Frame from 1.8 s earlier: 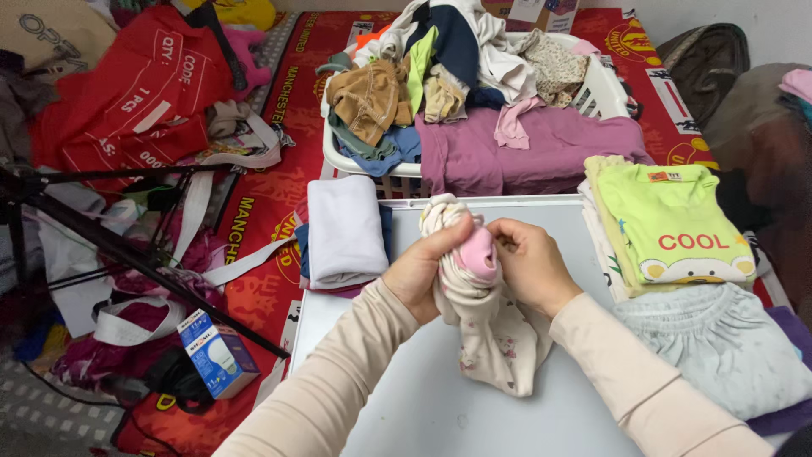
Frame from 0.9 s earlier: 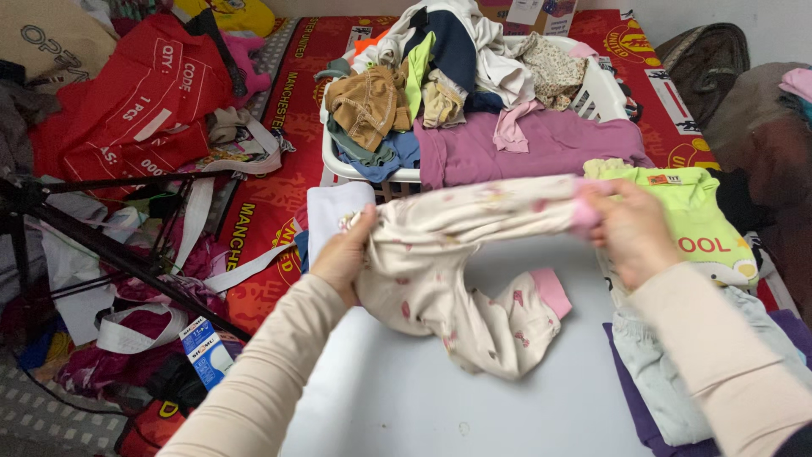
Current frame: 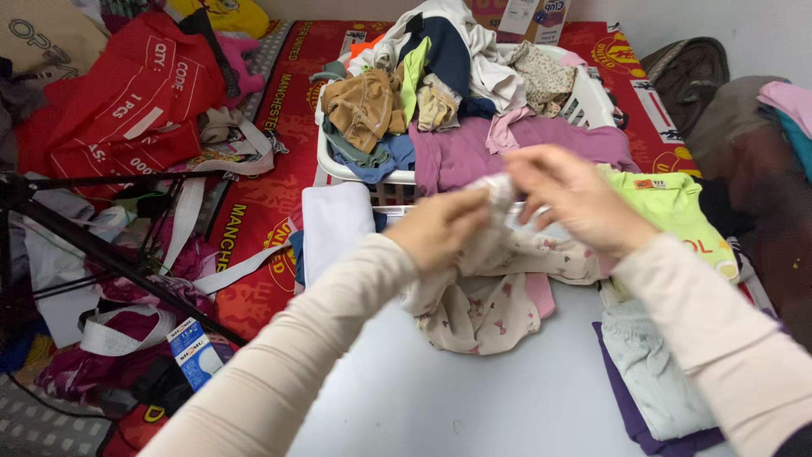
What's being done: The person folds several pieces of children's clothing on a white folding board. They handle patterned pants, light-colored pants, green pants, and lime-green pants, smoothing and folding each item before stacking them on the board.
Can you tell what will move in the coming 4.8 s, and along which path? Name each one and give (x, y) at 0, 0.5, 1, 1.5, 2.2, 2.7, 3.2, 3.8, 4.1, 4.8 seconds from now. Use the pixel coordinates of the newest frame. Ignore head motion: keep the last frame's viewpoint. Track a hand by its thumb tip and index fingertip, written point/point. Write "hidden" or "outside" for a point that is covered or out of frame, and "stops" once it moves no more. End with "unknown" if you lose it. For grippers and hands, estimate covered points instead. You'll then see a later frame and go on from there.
cream patterned pants with pink cuffs: (488, 273) (500, 268) (490, 259) (491, 240) (639, 273) (564, 309) (488, 328) (484, 315) (483, 305) (483, 277)
left hand: (481, 215)/(491, 203) (445, 244)/(440, 259) (398, 191)/(390, 189) (413, 171)/(430, 181) (505, 355)/(505, 326) (272, 284)/(296, 280) (280, 300)/(284, 313) (271, 323)/(270, 337) (282, 320)/(269, 327) (421, 267)/(424, 260)
right hand: (531, 177)/(516, 172) (574, 217)/(564, 198) (594, 192)/(607, 190) (623, 187)/(617, 183) (786, 95)/(737, 79) (689, 209)/(658, 202) (540, 260)/(556, 272) (551, 248)/(566, 251) (552, 250)/(565, 243) (457, 321)/(457, 310)

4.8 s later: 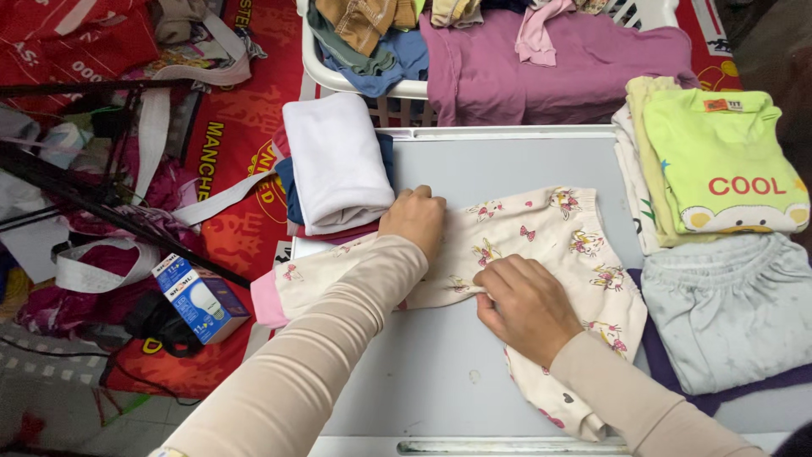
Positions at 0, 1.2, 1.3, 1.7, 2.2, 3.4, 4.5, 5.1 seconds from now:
cream patterned pants with pink cuffs: (507, 241) (480, 265) (483, 268) (476, 261) (502, 246) (533, 262) (470, 284) (466, 274)
left hand: (431, 226)/(434, 217) (429, 299)/(396, 243) (428, 300)/(397, 246) (542, 323)/(548, 294) (605, 268)/(613, 244) (629, 336)/(588, 311) (332, 374)/(323, 386) (331, 361)/(337, 333)
right hand: (478, 297)/(479, 285) (503, 239)/(533, 192) (519, 236)/(541, 200) (624, 349)/(659, 345) (569, 412)/(611, 341) (605, 388)/(560, 382) (612, 294)/(592, 288) (584, 242)/(579, 239)

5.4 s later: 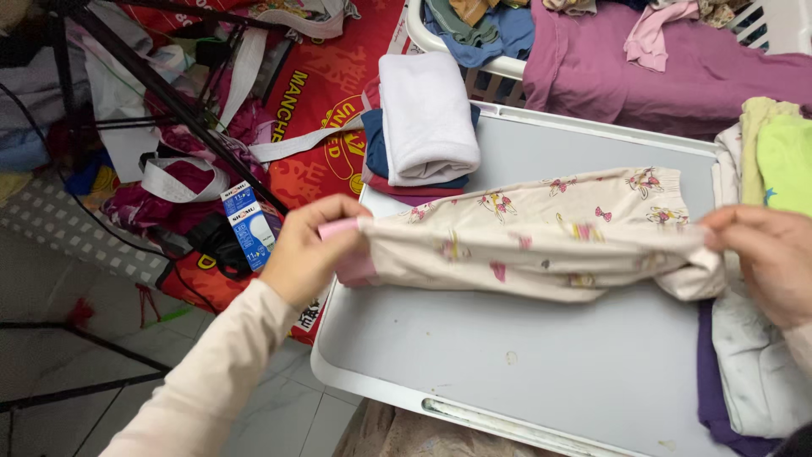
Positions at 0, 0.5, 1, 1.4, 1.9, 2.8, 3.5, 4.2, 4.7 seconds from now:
cream patterned pants with pink cuffs: (533, 241) (530, 238) (526, 241) (531, 239) (536, 226) (527, 237) (528, 249) (520, 256) (538, 226)
left hand: (363, 235)/(374, 226) (381, 211)/(363, 216) (367, 213)/(350, 233) (363, 216)/(351, 235) (347, 210)/(341, 224) (393, 277)/(391, 262) (391, 312)/(380, 300) (388, 258)/(371, 254) (499, 258)/(501, 220)
right hand: (697, 232)/(684, 231) (635, 227)/(638, 233) (676, 278)/(683, 252) (671, 274)/(702, 257) (705, 166)/(708, 146) (579, 264)/(590, 260) (594, 294)/(608, 293) (600, 210)/(606, 207) (516, 258)/(511, 231)

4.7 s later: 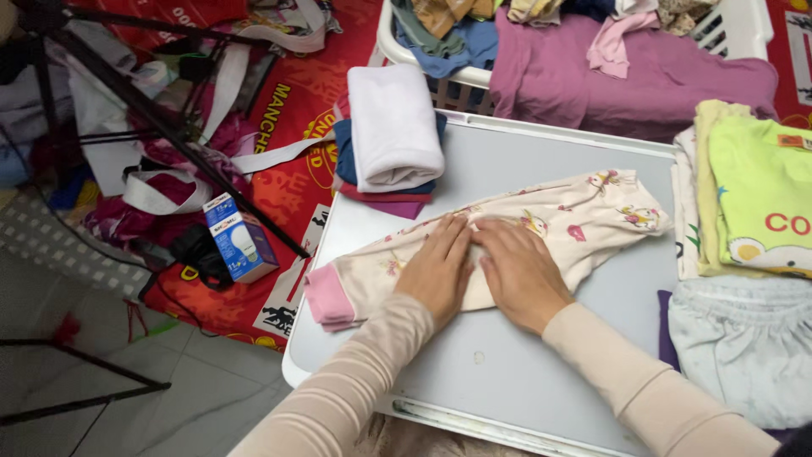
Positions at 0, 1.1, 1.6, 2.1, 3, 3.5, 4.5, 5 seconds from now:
cream patterned pants with pink cuffs: (507, 228) (511, 257) (378, 283) (383, 279) (495, 244) (518, 258) (799, 346) (806, 351)
left hand: (470, 260)/(471, 223) (506, 281)/(505, 260) (355, 279)/(340, 255) (332, 293)/(323, 292) (610, 265)/(622, 231) (508, 247)/(520, 203) (739, 324)/(731, 270) (801, 371)/outside
right hand: (488, 260)/(483, 234) (605, 204)/(610, 197) (377, 283)/(366, 269) (417, 291)/(430, 260) (558, 307)/(601, 264) (577, 319)/(586, 300) outside outside

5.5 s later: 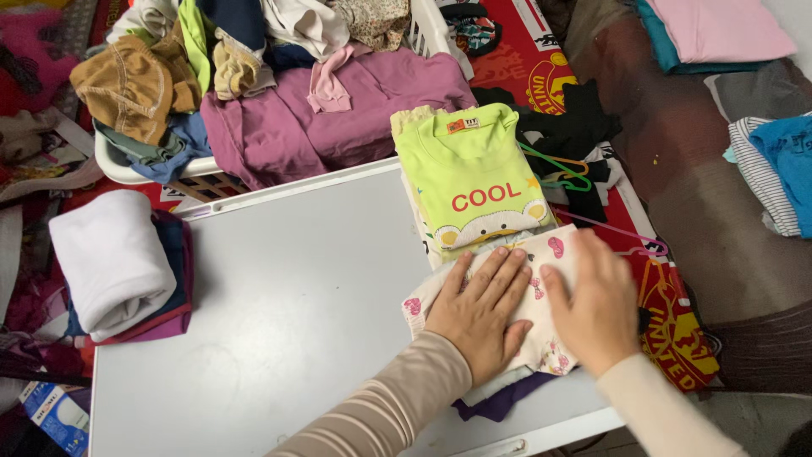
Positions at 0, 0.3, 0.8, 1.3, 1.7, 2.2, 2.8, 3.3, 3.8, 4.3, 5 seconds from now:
cream patterned pants with pink cuffs: (527, 305) (539, 300) (486, 323) (451, 304) (324, 231) (351, 271) (507, 303) (529, 312) (465, 338) stops
pale gray star-print pants: (497, 385) (497, 385) (497, 385) (501, 390) (479, 334) (495, 349) (789, 254) (759, 223) (338, 288) (120, 237) (173, 334)
left hand: (526, 326)/(523, 266) (530, 299)/(514, 206) (495, 308)/(506, 275) (429, 258)/(449, 230) (298, 183)/(321, 159) (345, 226)/(362, 211) (531, 271)/(500, 237) (555, 281)/(557, 261) (259, 201)/(349, 194) (104, 203)/(113, 197) (249, 212)/(264, 197)
right hand: (544, 270)/(570, 237) (564, 260)/(577, 250) (545, 289)/(555, 257) (531, 311)/(541, 273) (533, 299)/(540, 289) (515, 298)/(517, 261) outside (738, 210)/(747, 173) (426, 209)/(416, 143) (320, 191)/(328, 191) (260, 192)/(249, 171)

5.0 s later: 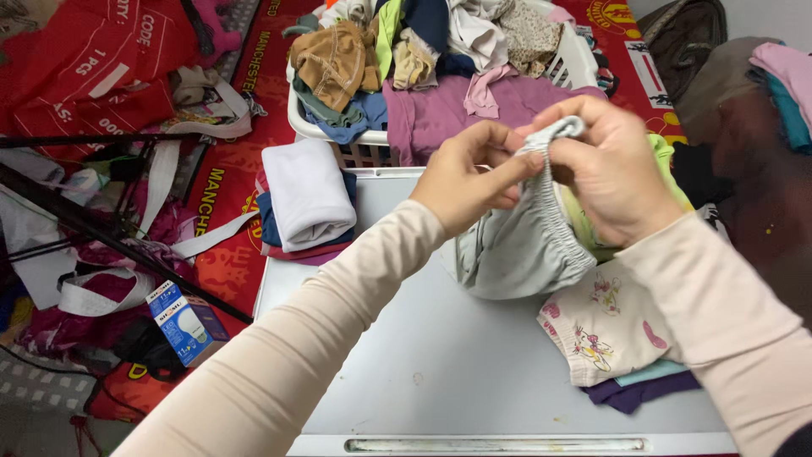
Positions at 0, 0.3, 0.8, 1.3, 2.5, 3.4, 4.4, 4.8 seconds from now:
pale gray star-print pants: (520, 228) (496, 224) (475, 222) (463, 175) (457, 215) (485, 231) (475, 288) (456, 272)
left hand: (526, 158)/(518, 152) (485, 149)/(495, 161) (434, 179)/(437, 172) (390, 99)/(409, 124) (431, 120)/(407, 122) (424, 296)/(427, 291) (269, 282)/(281, 292) (286, 289)/(264, 307)
right hand: (544, 143)/(541, 124) (509, 153)/(517, 143) (517, 184)/(519, 167) (562, 130)/(571, 120) (488, 147)/(500, 136) (492, 129)/(481, 139) (588, 137)/(592, 141) (527, 201)/(540, 200)

